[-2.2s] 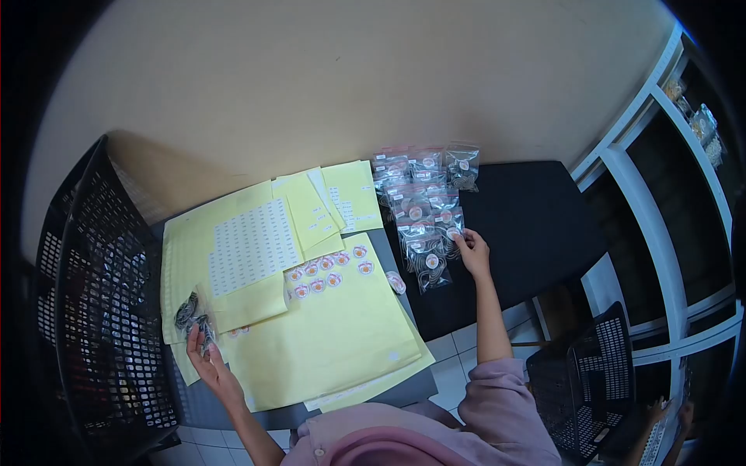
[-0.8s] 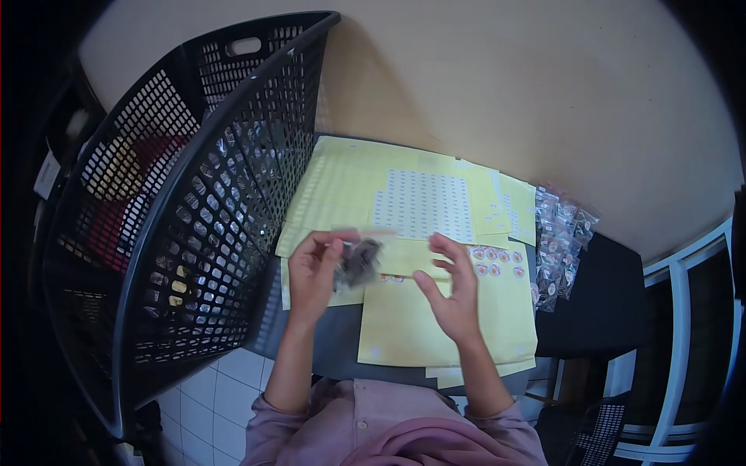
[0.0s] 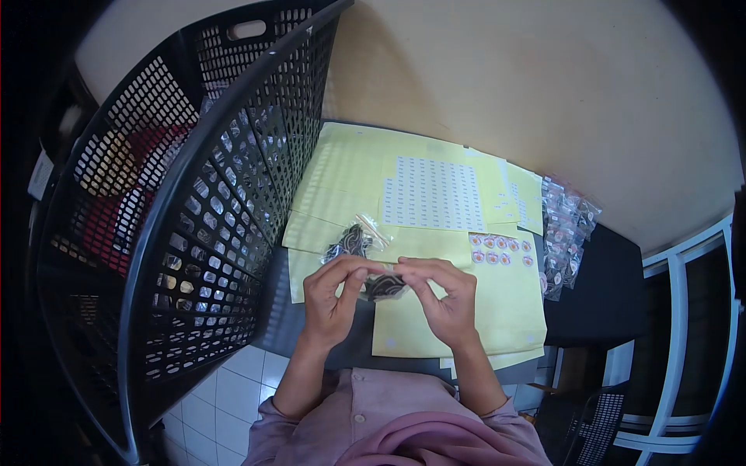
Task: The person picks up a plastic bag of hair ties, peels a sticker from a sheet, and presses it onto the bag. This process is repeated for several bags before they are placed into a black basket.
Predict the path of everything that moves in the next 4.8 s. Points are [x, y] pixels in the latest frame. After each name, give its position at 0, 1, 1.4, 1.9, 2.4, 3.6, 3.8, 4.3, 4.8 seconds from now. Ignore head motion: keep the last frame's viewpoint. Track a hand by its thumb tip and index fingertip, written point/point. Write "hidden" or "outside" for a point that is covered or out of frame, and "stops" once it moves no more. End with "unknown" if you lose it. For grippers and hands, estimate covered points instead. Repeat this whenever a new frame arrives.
zip bag of dark striped pieces: [382, 283] [359, 330] [362, 329] [362, 329] [362, 328] [402, 280] [402, 279] stops
round pink and orange sticker: hidden [410, 269] [410, 268] [418, 267] [425, 269] [438, 271] [411, 287] [414, 284] [408, 281]
left hand: [363, 267]/[375, 269] [391, 308]/[391, 270] [392, 307]/[389, 270] [390, 308]/[387, 270] [390, 307]/[386, 270] [398, 298]/[394, 260] [402, 300]/[397, 263] [405, 301]/[403, 263] [407, 289]/[403, 263]
right hand: [404, 276]/[402, 268] [406, 276]/[416, 266] [413, 268]/[416, 268] [422, 264]/[424, 268] [430, 266]/[431, 268] [451, 274]/[450, 263] [422, 299]/[419, 295] [429, 299]/[420, 292] [419, 302]/[417, 280]

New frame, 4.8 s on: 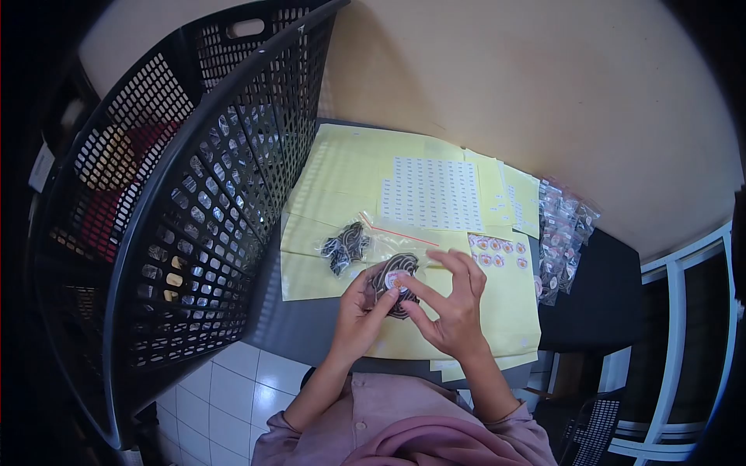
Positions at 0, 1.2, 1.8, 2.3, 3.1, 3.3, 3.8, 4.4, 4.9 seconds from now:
zip bag of dark striped pieces: [396, 275] [324, 222] [315, 218] [313, 218] [326, 223] [331, 224] [394, 244] [453, 269] [486, 288]
round pink and orange sticker: [396, 281] [328, 226] [316, 223] [314, 224] [328, 227] [331, 222] hidden hidden [492, 297]
small white label: hidden hidden hidden hidden [387, 181] [393, 168] [391, 227] [435, 246] [469, 258]
left hand: [395, 289]/[393, 263] [323, 219]/[323, 222] [317, 217]/[313, 224] [315, 217]/[316, 215] [326, 220]/[330, 212] [331, 219]/[333, 205] [403, 256]/[391, 212] [447, 285]/[443, 229] [474, 300]/[471, 242]
right hand: [407, 302]/[404, 280] [402, 207]/[412, 171] [386, 186]/[397, 172] [386, 186]/[393, 175] [387, 184]/[390, 179] [393, 172]/[396, 168] [401, 230]/[404, 228] [441, 251]/[449, 248] [478, 257]/[498, 249]

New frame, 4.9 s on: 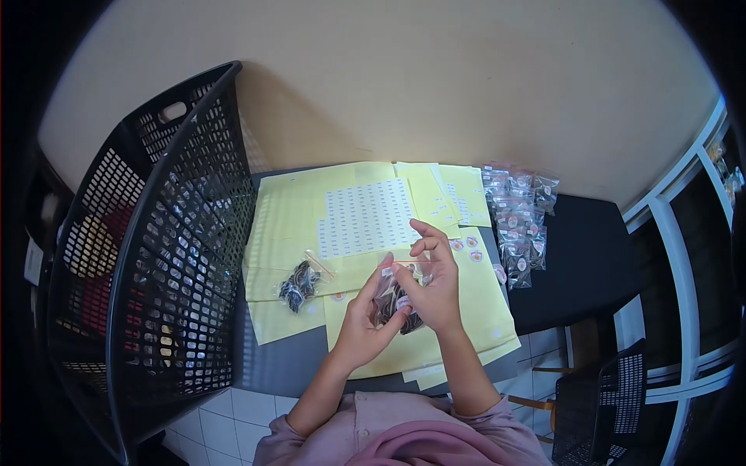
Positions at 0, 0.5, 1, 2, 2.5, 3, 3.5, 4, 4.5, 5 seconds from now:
zip bag of dark striped pieces: [403, 296] [468, 289] [557, 263] [541, 260] stops
zip bag of dark striped pieces: [301, 283] [301, 283] [301, 283] [304, 286] [347, 300] [378, 326] [374, 331] [382, 313] [367, 317] [313, 295]
round pink and orange sticker: [403, 304] [471, 300] [558, 269] [549, 266] stops
small white label: [387, 271] [454, 270] [552, 249] hidden hidden hidden hidden hidden hidden hidden
left hand: [405, 308]/[387, 256] [471, 310]/[455, 249] [390, 276]/[356, 239] [305, 309]/[291, 275] [349, 330]/[321, 279] [370, 343]/[375, 322] [378, 319]/[375, 311] [367, 298]/[377, 295] [353, 313]/[359, 309] [312, 290]/[311, 290]
right hand: [393, 268]/[412, 255] [466, 300]/[469, 276] [558, 267]/[563, 260] [527, 271]/[537, 256] [376, 296]/[373, 286] [395, 314]/[394, 306] [391, 321]/[392, 317] [404, 305]/[399, 298] [382, 312]/[379, 305] [321, 284]/[316, 281]

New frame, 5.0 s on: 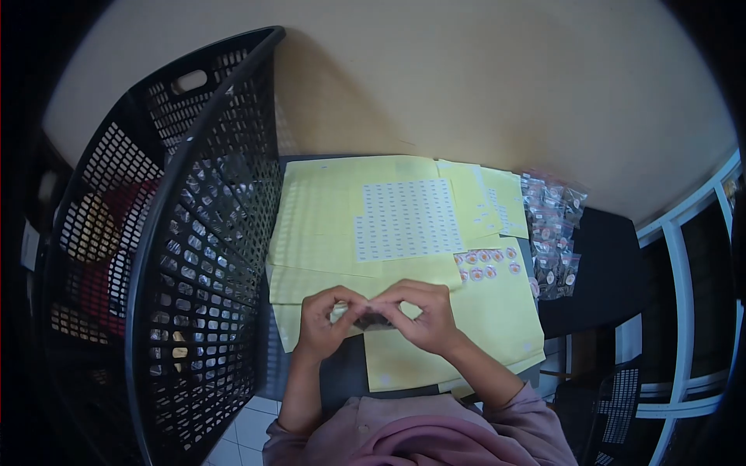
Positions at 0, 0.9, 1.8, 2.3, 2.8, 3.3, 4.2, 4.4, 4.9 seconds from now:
zip bag of dark striped pieces: [372, 317] [317, 300] [331, 286] [336, 283] [332, 286] [335, 285] [337, 285] [341, 292] [349, 313]
small white label: hidden hidden [357, 214] [320, 251] [312, 264] [320, 265] hidden hidden hidden
left hand: [365, 308]/[364, 307] [281, 265]/[295, 273] [315, 269]/[315, 256] [320, 263]/[315, 247] [321, 264]/[320, 247] [323, 267]/[323, 247] [311, 262]/[305, 245] [319, 266]/[314, 247] [344, 279]/[352, 264]
right hand: [380, 304]/[376, 301] [356, 227]/[366, 210] [360, 216]/[361, 215] [334, 243]/[337, 241] [320, 265]/[324, 259] [324, 265]/[330, 258] [393, 320]/[393, 304] [388, 311]/[391, 298] [383, 306]/[386, 306]

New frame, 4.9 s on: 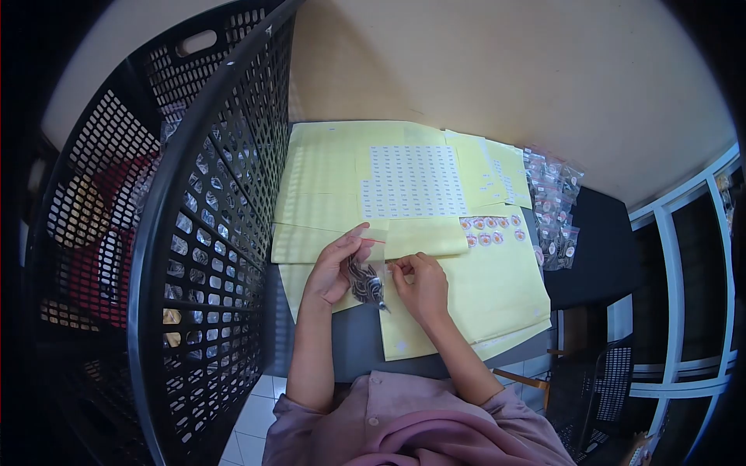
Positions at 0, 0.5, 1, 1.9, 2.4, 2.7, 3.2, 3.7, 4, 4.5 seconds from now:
zip bag of dark striped pieces: [366, 275] [363, 269] [392, 268] [454, 251] [462, 256] [485, 265] [520, 274] [559, 266] [605, 254] [571, 258]
round pink and orange sticker: [393, 266] [418, 247] [447, 226] [460, 256] [470, 257] [485, 265] [516, 276] [552, 271] [602, 257] [571, 262]
small white label: hidden hidden hidden [441, 219] [456, 224] [477, 232] [516, 247] [587, 241] [607, 239] [568, 246]
left hand: [359, 240]/[366, 226] [350, 236]/[360, 226] [365, 234]/[374, 218] [454, 273]/[450, 234] [470, 277]/[465, 241] [483, 267]/[485, 250] [518, 279]/[518, 262] [543, 273]/[537, 249] [492, 253]/[480, 234] [404, 266]/[392, 251]
right hand: [398, 269]/[401, 269] [392, 282]/[393, 279] [408, 282]/[443, 237] [472, 264]/[473, 261] [474, 263]/[483, 266] [489, 269]/[508, 275] [528, 272]/[549, 256] [559, 275]/[565, 262] [602, 261]/[605, 257] [573, 265]/[576, 257]

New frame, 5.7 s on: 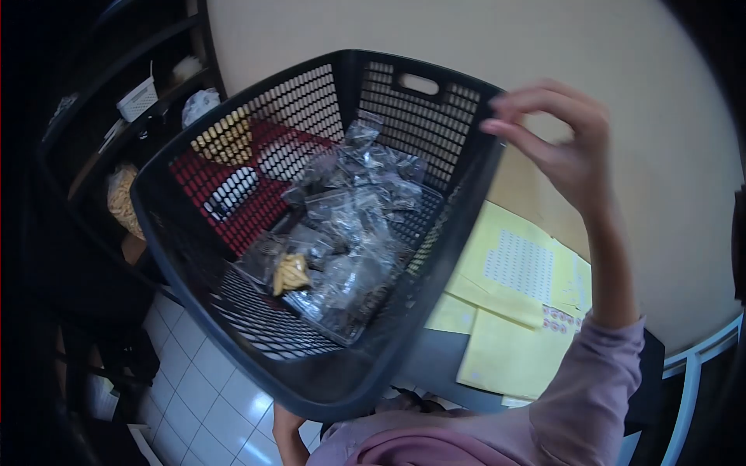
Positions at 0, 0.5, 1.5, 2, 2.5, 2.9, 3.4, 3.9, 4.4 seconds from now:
large black plastic basket: [326, 233] [313, 230] [293, 212] [298, 213] [302, 218] [326, 234] [334, 215] stops
bunch of filled zip bags: hidden hidden [367, 164] [367, 163] [381, 94] [573, 97] [457, 275] [467, 303] [468, 289]
zip bag of dark striped pieces: hidden hidden hidden hidden hidden hidden hidden [476, 325] [499, 318]
left hand: [323, 391]/[313, 387] [249, 364]/[242, 364] [224, 380]/[226, 329] [234, 373]/[228, 318] [218, 338]/[222, 329] [234, 387]/[192, 282] [332, 462]/[302, 442] [450, 372]/[437, 353] [500, 321]/[497, 294]
right hand: [498, 124]/[509, 116] [316, 122]/[315, 124] [363, 203]/[368, 158] [372, 192]/[368, 168] [390, 93]/[384, 88] [591, 104]/[571, 66] [469, 293]/[463, 277] [475, 311]/[480, 289] [517, 316]/[517, 295]

